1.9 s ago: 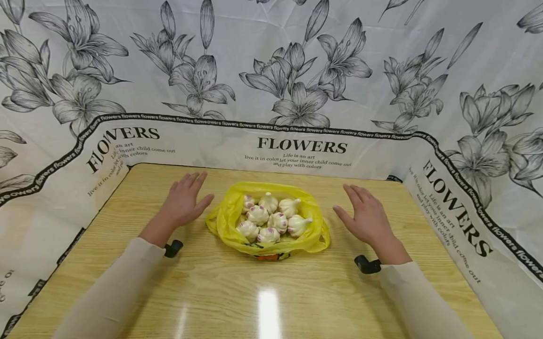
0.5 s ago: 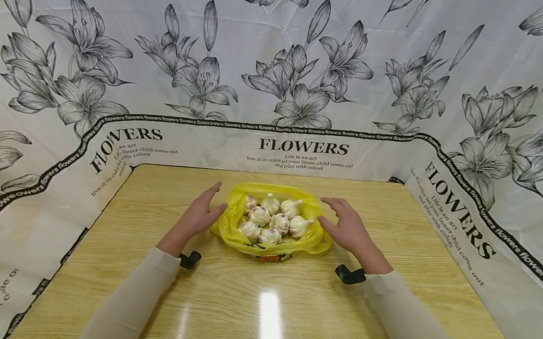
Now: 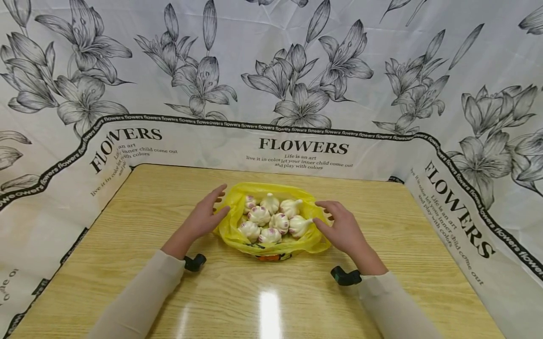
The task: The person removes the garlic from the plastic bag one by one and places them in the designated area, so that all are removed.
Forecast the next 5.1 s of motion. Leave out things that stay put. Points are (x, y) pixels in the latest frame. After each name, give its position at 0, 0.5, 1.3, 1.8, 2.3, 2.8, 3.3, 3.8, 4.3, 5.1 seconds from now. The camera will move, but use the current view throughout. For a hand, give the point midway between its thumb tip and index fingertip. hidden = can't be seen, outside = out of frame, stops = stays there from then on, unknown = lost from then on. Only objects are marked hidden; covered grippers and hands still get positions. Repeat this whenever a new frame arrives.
white garlic bulb: (299, 226) (299, 226) (299, 226) (298, 226) (298, 226) (298, 224) (301, 219) (312, 209) (329, 201) (344, 203)
right hand: (321, 211) (318, 214) (312, 218) (312, 220) (312, 220) (313, 219) (318, 215) (330, 206) (349, 199) (362, 202)

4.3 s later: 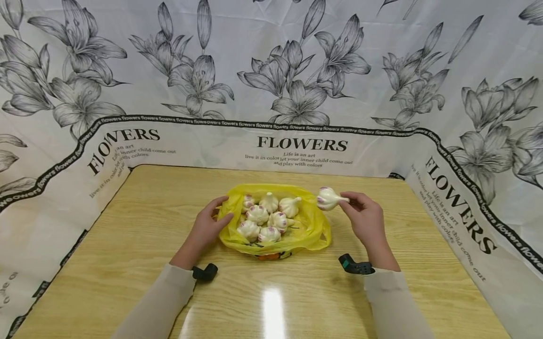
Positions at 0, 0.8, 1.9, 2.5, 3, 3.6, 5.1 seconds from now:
white garlic bulb: (327, 199) (343, 201) (347, 208) (344, 207) (335, 200) stops
right hand: (348, 197) (362, 199) (364, 204) (362, 203) (362, 202) (354, 200) (304, 210)

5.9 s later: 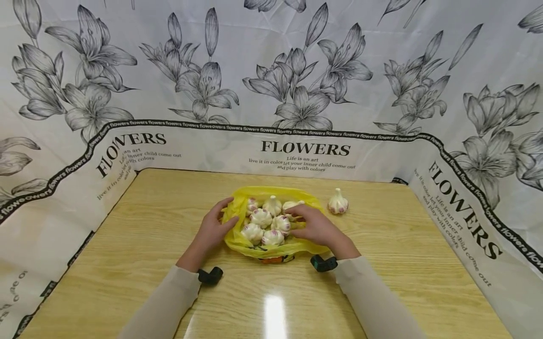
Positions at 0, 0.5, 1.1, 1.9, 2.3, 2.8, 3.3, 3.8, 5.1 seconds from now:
purple-streaked garlic bulb: (281, 224) (281, 224) (281, 225) (286, 221) (287, 222) (295, 219) (307, 215) (322, 209) (349, 213)
right hand: (294, 221) (289, 223) (288, 224) (294, 220) (295, 221) (303, 218) (314, 214) (330, 208) (355, 211)

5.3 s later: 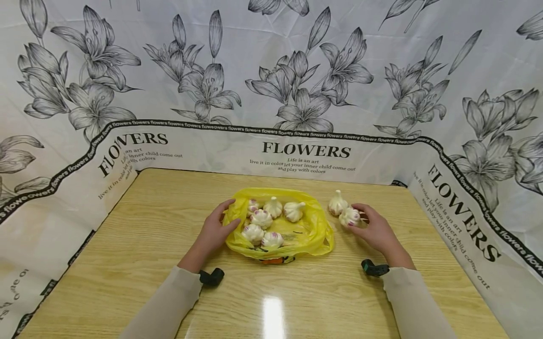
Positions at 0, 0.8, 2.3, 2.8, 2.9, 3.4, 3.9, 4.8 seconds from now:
right hand: (356, 215) (357, 219) (339, 207) (321, 206) (318, 206) (306, 208) (300, 209) (297, 210)

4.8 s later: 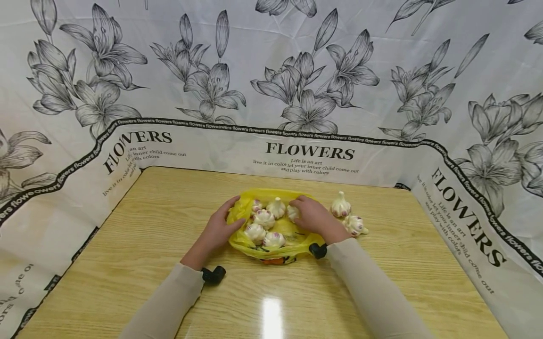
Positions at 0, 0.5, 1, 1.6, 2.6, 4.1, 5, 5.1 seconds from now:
white garlic bulb: (294, 213) (293, 214) (293, 216) (300, 215) (323, 211) (365, 202) (370, 211) (370, 212)
right hand: (299, 211) (299, 213) (297, 217) (303, 217) (327, 212) (367, 202) (372, 209) (371, 210)

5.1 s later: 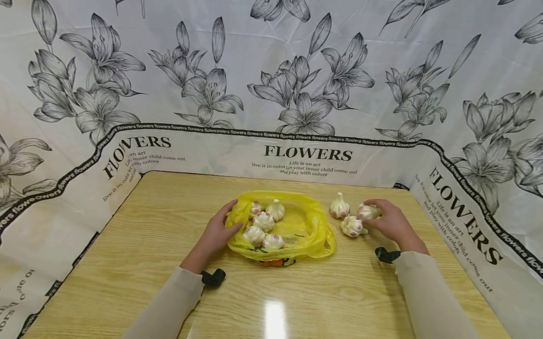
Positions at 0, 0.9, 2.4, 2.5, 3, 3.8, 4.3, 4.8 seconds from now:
right hand: (369, 210) (369, 215) (367, 203) (364, 202) (347, 198) (319, 205) (307, 213) (296, 219)

